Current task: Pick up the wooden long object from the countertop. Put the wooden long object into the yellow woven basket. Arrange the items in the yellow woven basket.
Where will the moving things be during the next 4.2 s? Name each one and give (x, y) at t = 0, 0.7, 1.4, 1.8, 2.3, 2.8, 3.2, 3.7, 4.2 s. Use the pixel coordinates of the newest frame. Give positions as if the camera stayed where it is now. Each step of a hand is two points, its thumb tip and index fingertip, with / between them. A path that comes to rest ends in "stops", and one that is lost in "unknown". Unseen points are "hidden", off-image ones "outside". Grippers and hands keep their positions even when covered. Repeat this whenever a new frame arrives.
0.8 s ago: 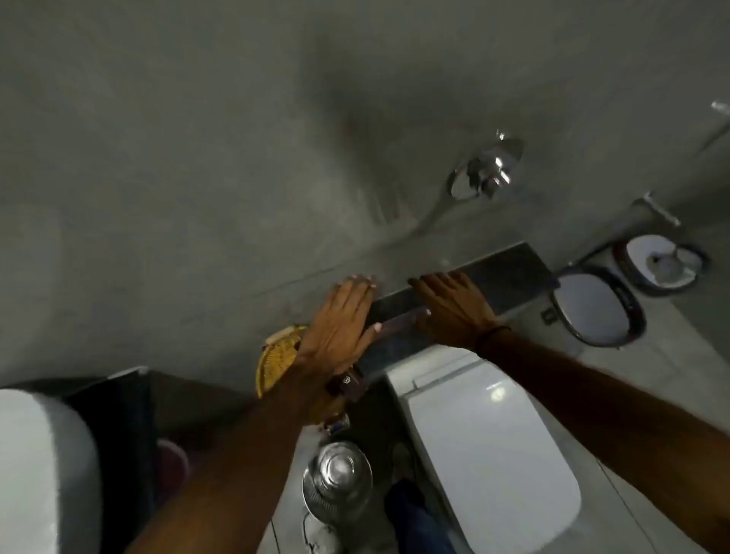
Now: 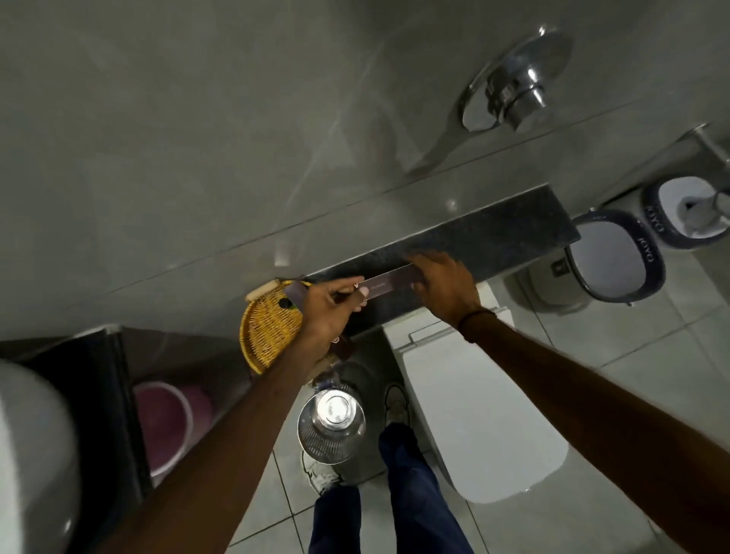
long brown box: (386, 282) (301, 296) (266, 262) (333, 336) (310, 424) stops
white toothbrush: hidden hidden (204, 389) (192, 372) (211, 384) (270, 399) (297, 347) (273, 330) (265, 333)
small toothpaste tube: hidden hidden hidden (175, 410) (189, 415) (226, 400) (258, 360) (271, 353) (262, 353)
left hand: (362, 295)/(359, 280) (212, 394)/(219, 364) (184, 392)/(203, 409) (145, 392)/(159, 417) (150, 399)/(178, 412) (204, 350)/(204, 379) (256, 359)/(251, 364) (263, 339)/(258, 336) (248, 343)/(246, 343)
right hand: (414, 285)/(409, 257) (272, 322)/(273, 331) (158, 351)/(196, 334) (271, 402)/(284, 363) (281, 428)/(293, 401) (258, 392)/(266, 390) (309, 357)/(311, 346) (280, 342)/(289, 332) (273, 353)/(277, 349)

